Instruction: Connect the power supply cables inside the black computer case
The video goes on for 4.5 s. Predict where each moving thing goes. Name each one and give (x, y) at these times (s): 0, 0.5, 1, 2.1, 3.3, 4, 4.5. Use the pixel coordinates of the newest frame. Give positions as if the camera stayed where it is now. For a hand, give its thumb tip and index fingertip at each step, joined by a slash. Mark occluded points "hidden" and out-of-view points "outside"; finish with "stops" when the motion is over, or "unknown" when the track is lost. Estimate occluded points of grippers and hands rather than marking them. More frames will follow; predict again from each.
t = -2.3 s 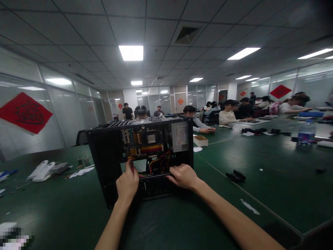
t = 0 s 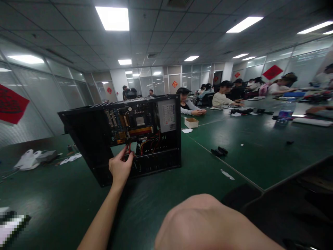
multicolored power cable bundle: (146, 147) (146, 147) (135, 146) (149, 133) (140, 138) (141, 146) (142, 147)
left hand: (132, 152)/(126, 148) (132, 152)/(127, 147) (134, 152)/(130, 145) (132, 132)/(133, 132) (133, 131)/(135, 123) (137, 140)/(139, 138) (139, 142)/(141, 142)

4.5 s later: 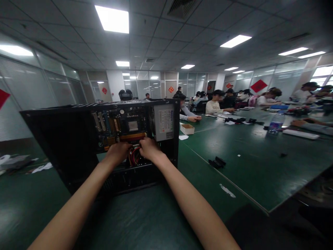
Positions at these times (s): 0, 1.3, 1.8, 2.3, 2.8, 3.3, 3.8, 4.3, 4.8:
left hand: (131, 150)/(133, 149) (130, 149)/(131, 148) (130, 148)/(131, 149) (136, 157)/(132, 165) stops

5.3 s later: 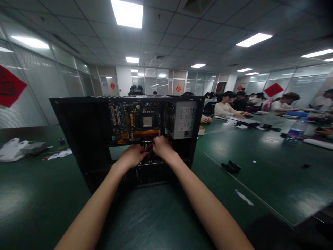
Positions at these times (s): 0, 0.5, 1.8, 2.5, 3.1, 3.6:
left hand: (148, 153)/(144, 158) (148, 153)/(144, 158) (148, 152)/(144, 157) (148, 152)/(144, 155) (145, 143)/(145, 144) (142, 144)/(144, 145)

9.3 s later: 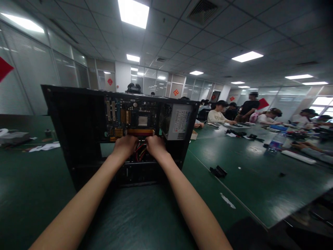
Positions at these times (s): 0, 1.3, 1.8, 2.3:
left hand: (137, 142)/(138, 143) (138, 143)/(137, 145) (137, 142)/(137, 143) (138, 152)/(135, 157)
right hand: (149, 143)/(147, 143) (148, 143)/(147, 144) (148, 142)/(148, 143) (154, 156)/(160, 160)

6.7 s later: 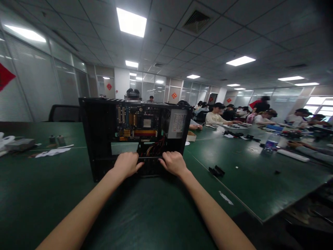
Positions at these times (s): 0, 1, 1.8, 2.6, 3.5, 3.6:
multicolored power cable bundle: (154, 149) (154, 149) (154, 149) (152, 151) (143, 143) (145, 144)
left hand: (142, 163)/(134, 161) (142, 163)/(134, 165) (133, 168)/(133, 167) (132, 168)/(133, 166) (141, 145)/(139, 145) (141, 141)/(139, 140)
right hand: (159, 160)/(165, 160) (158, 161)/(165, 162) (159, 162)/(164, 161) (144, 159)/(149, 154) (144, 126)/(140, 136) (144, 124)/(141, 135)

